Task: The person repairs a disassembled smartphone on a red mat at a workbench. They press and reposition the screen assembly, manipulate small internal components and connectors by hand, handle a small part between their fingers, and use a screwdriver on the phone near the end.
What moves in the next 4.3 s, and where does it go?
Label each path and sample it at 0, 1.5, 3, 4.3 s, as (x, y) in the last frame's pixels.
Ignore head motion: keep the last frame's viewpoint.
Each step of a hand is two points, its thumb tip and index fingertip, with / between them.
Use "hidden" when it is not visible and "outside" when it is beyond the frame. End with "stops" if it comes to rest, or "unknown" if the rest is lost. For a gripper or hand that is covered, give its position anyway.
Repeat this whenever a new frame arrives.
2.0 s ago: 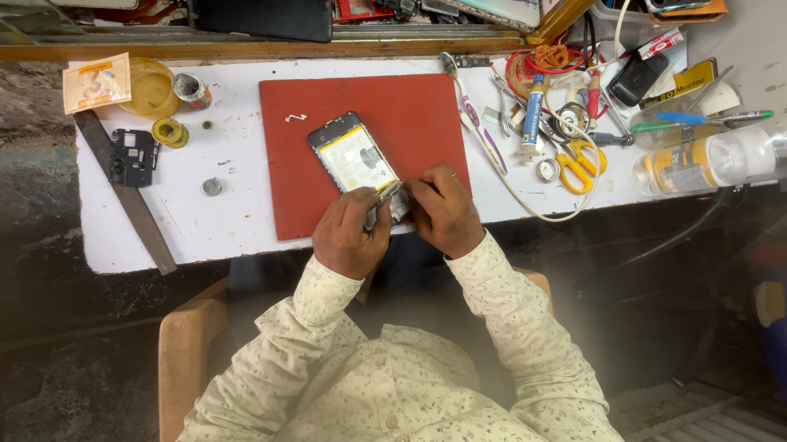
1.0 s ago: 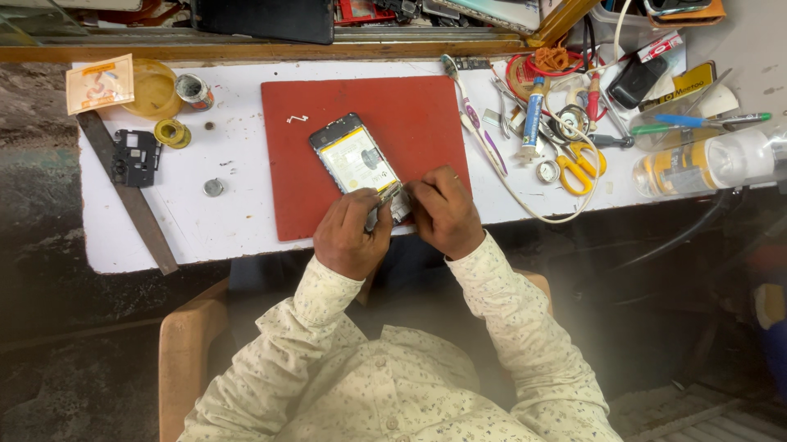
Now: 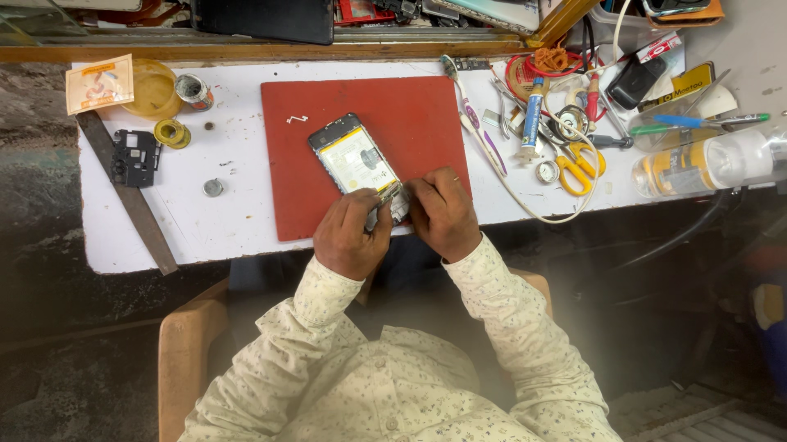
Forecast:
small metal scalpel blade: hidden (445, 169) (446, 144) hidden
small white zigzag flex cable: (298, 120) (298, 120) (298, 120) (324, 110)
disassembled smartphone: (360, 169) (367, 169) (375, 168) (393, 168)
left hand: (385, 202)/(376, 200) (401, 207)/(391, 203) (413, 215)/(400, 199) (348, 233)/(322, 213)
right hand: (416, 196)/(412, 181) (457, 175)/(455, 166) (467, 147)/(472, 136) (313, 116)/(324, 108)

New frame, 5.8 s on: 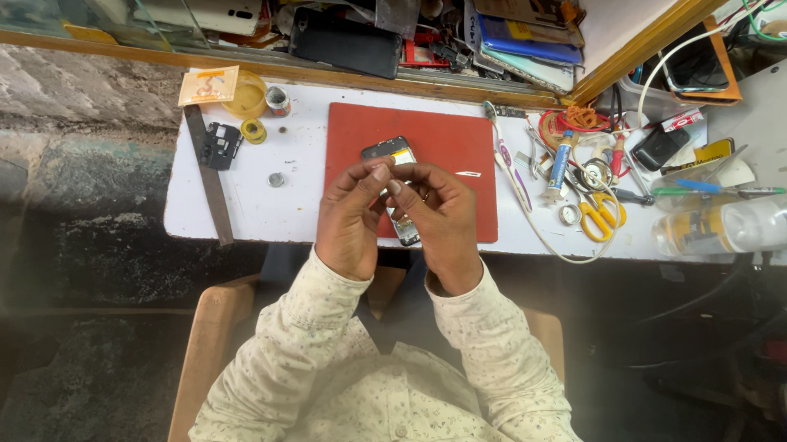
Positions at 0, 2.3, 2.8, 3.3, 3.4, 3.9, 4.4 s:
small metal scalpel blade: (469, 173) (469, 173) (469, 173) (469, 173) (469, 173) (487, 151) (472, 123)
small white zigzag flex cable: (389, 179) hidden hidden hidden hidden (453, 127) (457, 117)
left hand: (375, 174)/(380, 168) (394, 217)/(398, 216) (380, 207)/(382, 205) (399, 178)/(403, 177) (407, 170)/(410, 171) (429, 138)/(433, 140) (438, 125)/(437, 123)

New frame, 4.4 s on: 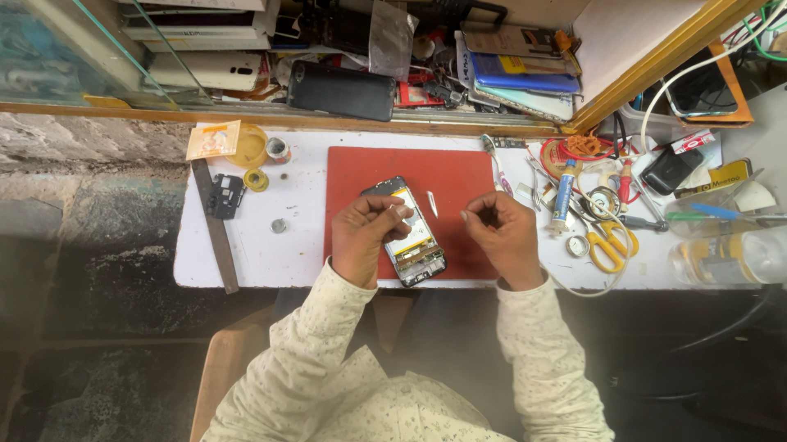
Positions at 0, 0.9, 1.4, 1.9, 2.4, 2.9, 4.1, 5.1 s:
small metal scalpel blade: (433, 204) (424, 199) hidden hidden hidden (459, 188) (434, 190) (432, 193)
small white zigzag flex cable: (408, 210) (404, 193) (404, 198) (403, 197) (402, 194) (415, 194) (430, 192) (430, 195)
left hand: (397, 209)/(398, 205) (391, 196)/(395, 190) (393, 200)/(396, 195) (393, 200)/(395, 192) (394, 197)/(396, 193) (403, 194)/(405, 192) (425, 199)/(429, 192) (423, 197)/(428, 195)
right hand: (463, 214)/(468, 211) (430, 204)/(436, 205) (434, 202)/(434, 195) (441, 197)/(438, 190) (443, 194)/(438, 174) (463, 181)/(466, 175) (437, 195)/(442, 185) (442, 197)/(442, 187)

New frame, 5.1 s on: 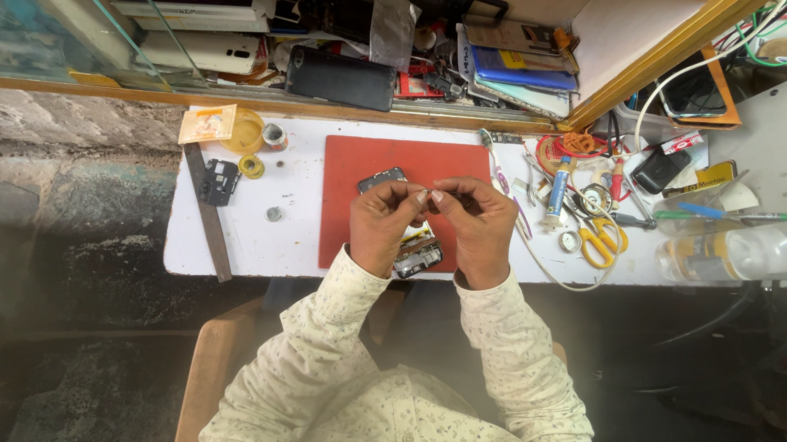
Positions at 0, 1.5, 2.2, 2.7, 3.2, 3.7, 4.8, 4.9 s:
right hand: (439, 195)/(439, 185) (437, 198)/(439, 191) (435, 200)/(436, 192) (435, 199)/(436, 193) (434, 200)/(436, 195) (436, 202)/(436, 197) (437, 205)/(461, 203) (437, 205)/(462, 201)

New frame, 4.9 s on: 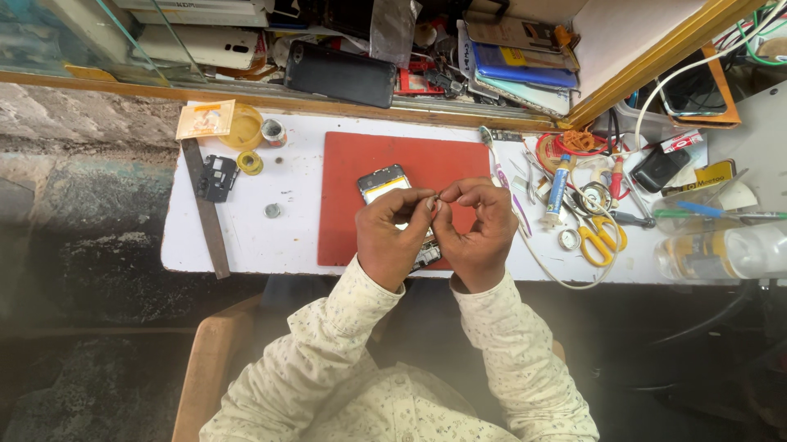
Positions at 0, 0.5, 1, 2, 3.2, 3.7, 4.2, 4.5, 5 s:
small white zigzag flex cable: (435, 196) (438, 198) (440, 201) (435, 214) (417, 199) (415, 196) (420, 201) stops
left hand: (431, 201)/(432, 193) (434, 204)/(436, 196) (434, 207)/(440, 199) (426, 210)/(432, 215) (409, 196)/(416, 196) (408, 194)/(412, 194) (410, 196)/(417, 198) (411, 196)/(415, 199) (413, 200)/(420, 203)
right hand: (440, 202)/(466, 198) (441, 202)/(472, 195) (440, 202)/(473, 194) (430, 219)/(452, 215) (522, 188)/(530, 178) (485, 200)/(491, 191) (427, 216)/(433, 201) (427, 216)/(433, 204) (434, 214)/(438, 206)

